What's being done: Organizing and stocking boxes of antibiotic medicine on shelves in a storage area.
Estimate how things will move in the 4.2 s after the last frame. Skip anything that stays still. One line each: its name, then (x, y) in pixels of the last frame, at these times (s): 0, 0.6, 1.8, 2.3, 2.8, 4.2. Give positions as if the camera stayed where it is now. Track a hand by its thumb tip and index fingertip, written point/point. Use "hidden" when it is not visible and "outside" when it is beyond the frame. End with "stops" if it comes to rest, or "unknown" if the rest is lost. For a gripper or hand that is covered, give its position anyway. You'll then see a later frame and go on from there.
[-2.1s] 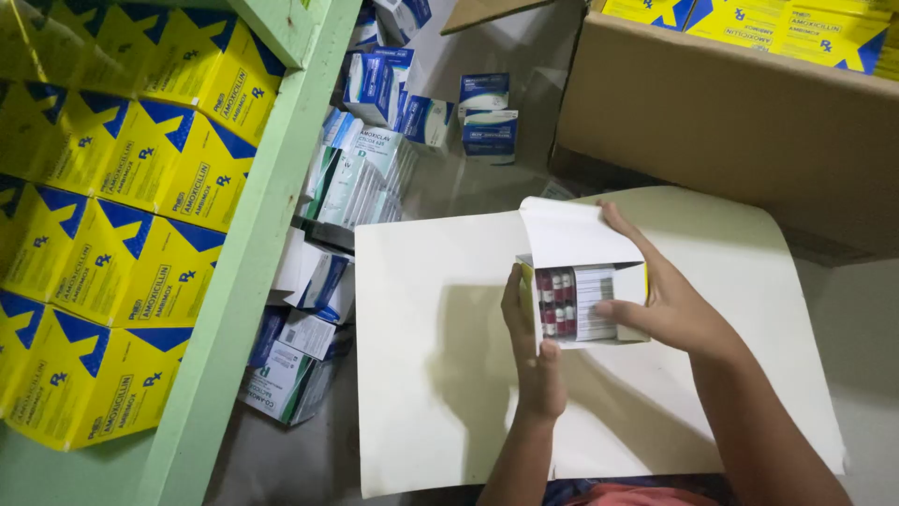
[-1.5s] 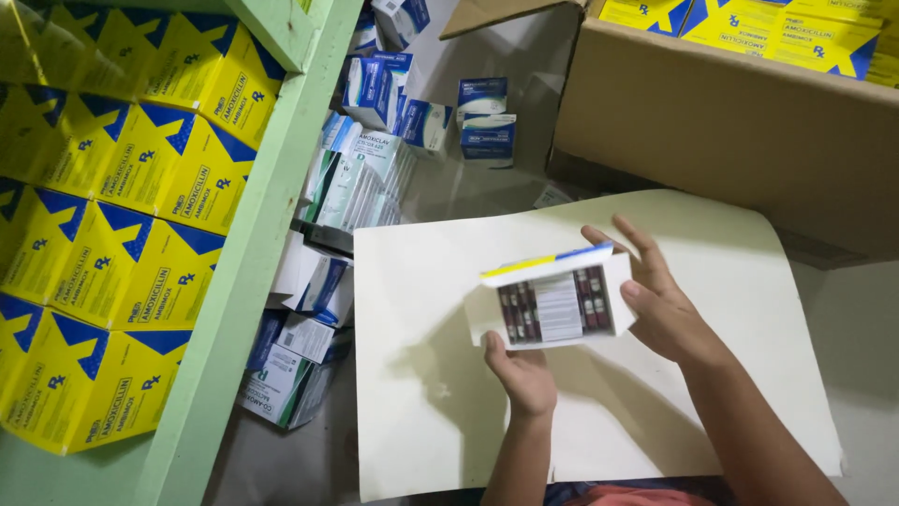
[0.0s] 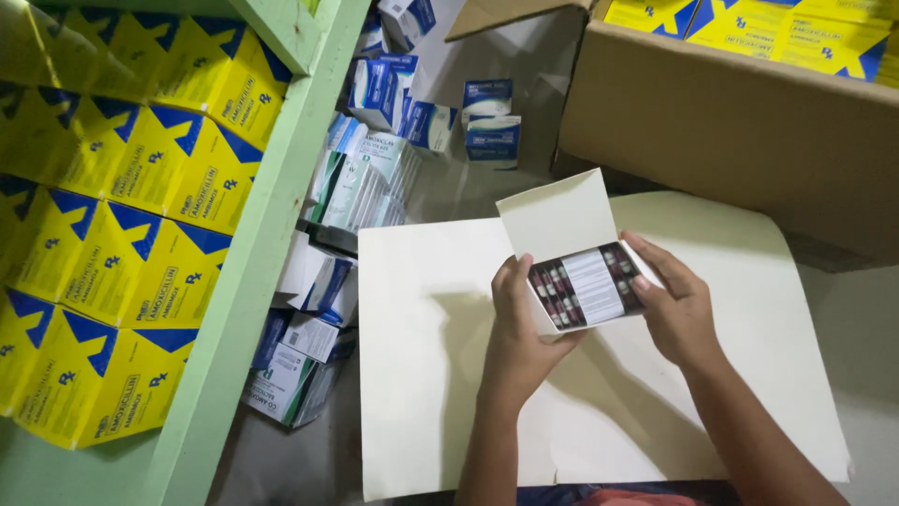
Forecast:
yellow and blue amoxicillin box: (580, 281) (573, 268) (565, 271) (581, 290) (588, 281) (573, 290)
folded white paper leaflet: (593, 287) (584, 274) (633, 362) (611, 367) (583, 388) (575, 341)
left hand: (587, 330)/(523, 253) (569, 317)/(535, 271) (562, 327)/(509, 267) (572, 352)/(532, 283) (592, 360)/(548, 255) (578, 356)/(524, 268)
right hand: (636, 280)/(628, 241) (565, 304)/(599, 250) (697, 397)/(624, 372) (603, 348)/(669, 187) (588, 344)/(639, 205) (615, 305)/(645, 217)

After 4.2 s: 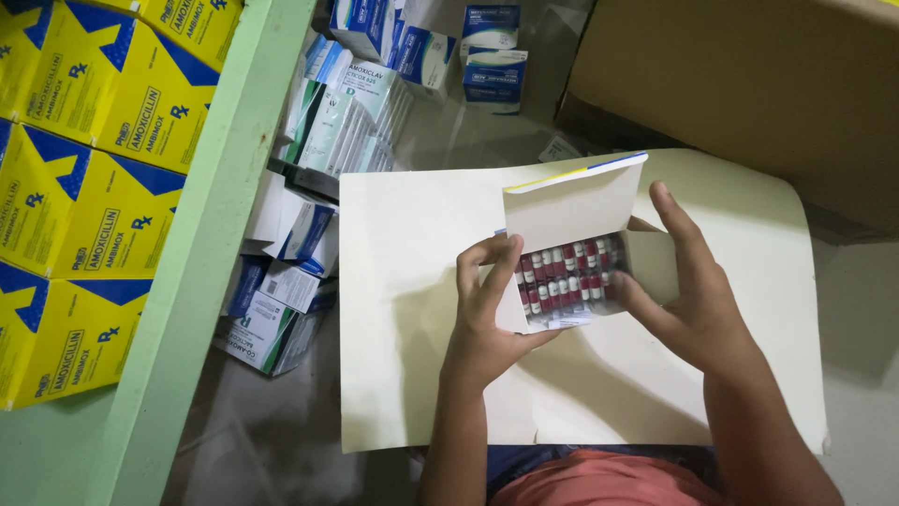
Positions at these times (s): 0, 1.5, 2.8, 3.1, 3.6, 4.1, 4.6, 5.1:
yellow and blue amoxicillin box: (572, 264) (580, 257) (581, 250) (542, 244) (551, 246) (556, 246) (556, 248) (566, 250)
folded white paper leaflet: (569, 319) hidden hidden (550, 324) (576, 258) (559, 255) (561, 265) (570, 266)
left hand: (568, 333)/(521, 238) (577, 326)/(535, 244) (579, 314)/(543, 243) (565, 306)/(482, 221) (577, 341)/(507, 225) (565, 310)/(514, 236) (557, 310)/(510, 236) (564, 313)/(523, 240)
right hand: (614, 282)/(659, 189) (582, 282)/(646, 180) (553, 299)/(641, 173) (589, 304)/(598, 225) (577, 298)/(566, 279) (568, 309)/(566, 256) (577, 307)/(566, 276) (580, 301)/(582, 268)

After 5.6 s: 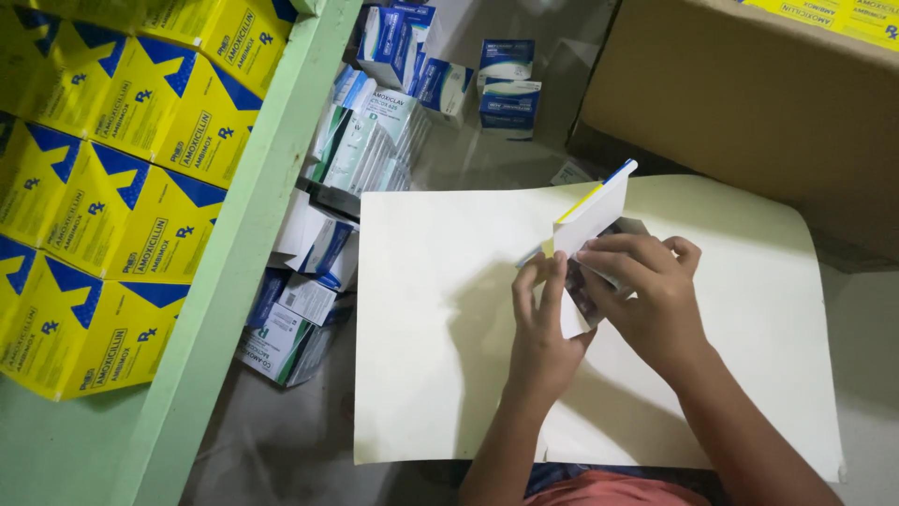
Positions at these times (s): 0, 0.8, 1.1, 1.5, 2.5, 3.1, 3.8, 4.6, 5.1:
yellow and blue amoxicillin box: (586, 264) (576, 257) (573, 271) (580, 281) (588, 305) (602, 296) (584, 291) (492, 297) outside
folded white paper leaflet: (583, 276) (580, 269) (582, 281) (580, 299) hidden hidden hidden hidden hidden
left hand: (597, 327)/(561, 252) (589, 317)/(530, 255) (586, 324)/(486, 278) (568, 355)/(554, 278) (564, 339)/(533, 270) (568, 329)/(556, 266) (550, 326)/(547, 261) (509, 345)/(421, 275) outside
right hand: (587, 278)/(585, 262) (578, 300)/(578, 259) (655, 314)/(693, 231) (635, 347)/(629, 267) (625, 350)/(627, 288) (641, 322)/(635, 267) (614, 306)/(615, 261) (518, 305)/(539, 234) (153, 501)/(114, 438)

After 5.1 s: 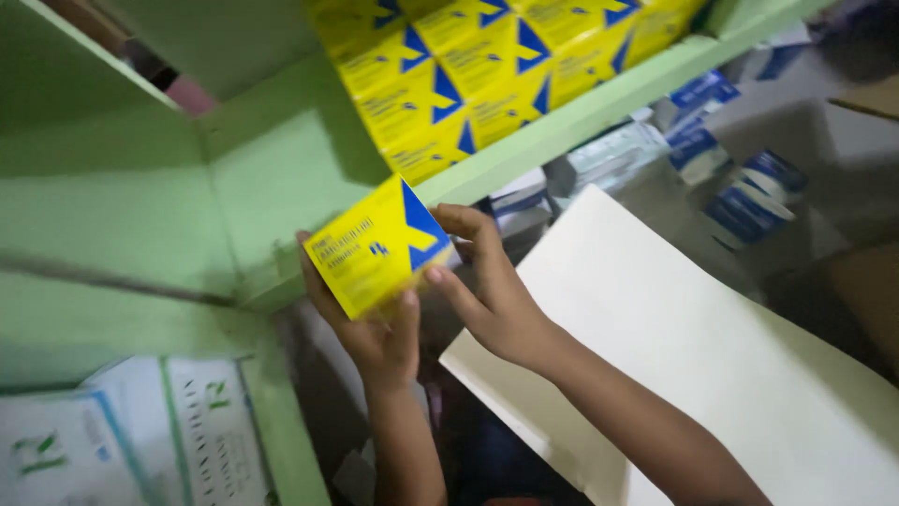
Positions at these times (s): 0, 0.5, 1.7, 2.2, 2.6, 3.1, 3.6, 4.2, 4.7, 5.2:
yellow and blue amoxicillin box: (379, 249) (319, 196) (286, 69) (290, 37) (307, 39) (304, 40) (302, 39) hidden hidden hidden
left hand: (409, 293)/(302, 248) (335, 238)/(285, 209) (266, 81)/(281, 86) (261, 43)/(276, 55) (267, 31)/(274, 41) (261, 28)/(276, 48) (254, 33)/(251, 31) (589, 146)/(589, 137) outside outside
right hand: (429, 271)/(437, 211) (385, 246)/(380, 175) (310, 92)/(322, 56) (323, 77)/(323, 43) (328, 70)/(327, 28) (321, 72)/(328, 30) (282, 148)/(270, 110) (756, 325)/(806, 276) outside outside

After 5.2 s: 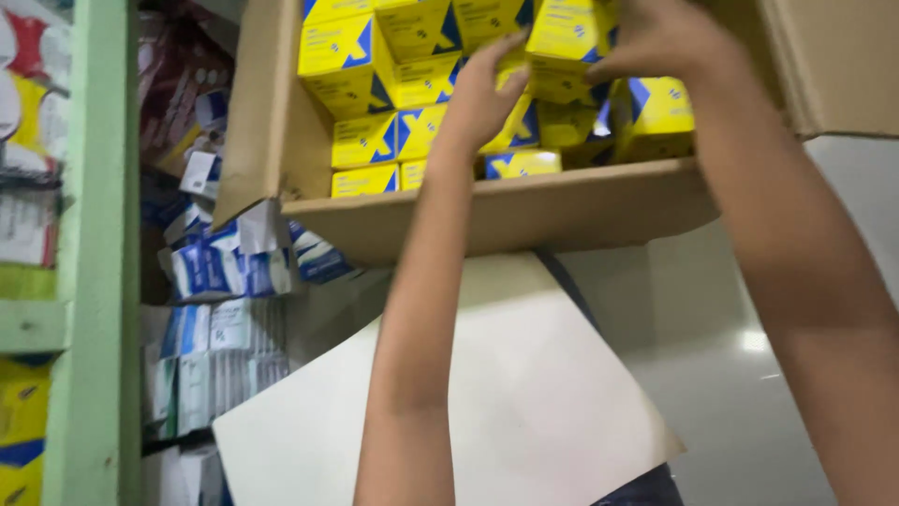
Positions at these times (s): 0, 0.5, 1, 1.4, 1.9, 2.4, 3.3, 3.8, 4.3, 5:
yellow and blue amoxicillin box: (569, 49) (454, 282) (401, 416) (413, 415) (432, 423) (428, 411) (399, 424) (400, 399) (396, 424) (363, 429)
folded white paper leaflet: hidden hidden hidden hidden (432, 438) (430, 422) (414, 411) (405, 405) (404, 434) (385, 431)
left hand: (530, 73)/(517, 31) (520, 357)/(384, 328) (461, 432)/(369, 441) (460, 443)/(375, 437) (454, 483)/(377, 436) (393, 466)/(386, 443) (351, 488)/(350, 454) (377, 460)/(365, 421) (365, 455)/(362, 425) (350, 470)/(344, 459)
right hand: (592, 81)/(596, 10) (505, 348)/(482, 251) (439, 457)/(407, 397) (455, 427)/(419, 367) (459, 350)/(440, 337) (436, 308)/(436, 307) (420, 394)/(415, 368) (449, 388)/(404, 356) (435, 430)/(376, 386) (390, 454)/(390, 413)

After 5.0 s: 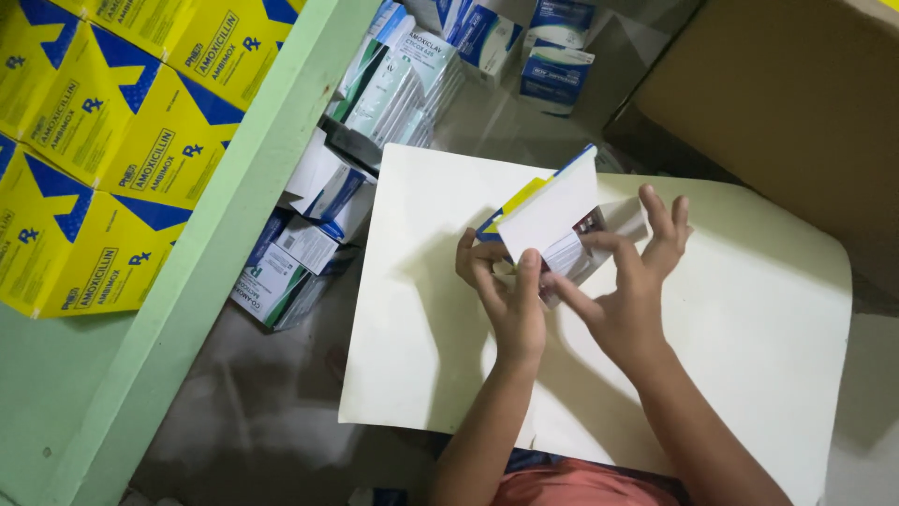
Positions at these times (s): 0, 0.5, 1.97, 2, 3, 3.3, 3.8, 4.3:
yellow and blue amoxicillin box: (552, 236) (550, 248) (579, 239) (580, 239) (570, 250) stops
folded white paper leaflet: (565, 254) (563, 269) (578, 323) (577, 303) (567, 298) stops
left hand: (526, 256)/(504, 245) (504, 257)/(483, 237) (583, 318)/(500, 209) (580, 314)/(503, 210) (567, 300)/(502, 216) (568, 299)/(504, 217) (569, 297)/(502, 219) (566, 294)/(498, 222)
right hand: (550, 275)/(587, 244) (580, 304)/(594, 296) (633, 229)/(635, 211) (633, 229)/(635, 212) (605, 248)/(620, 224) (596, 254)/(622, 221) (587, 255)/(621, 213) (568, 262)/(614, 206)

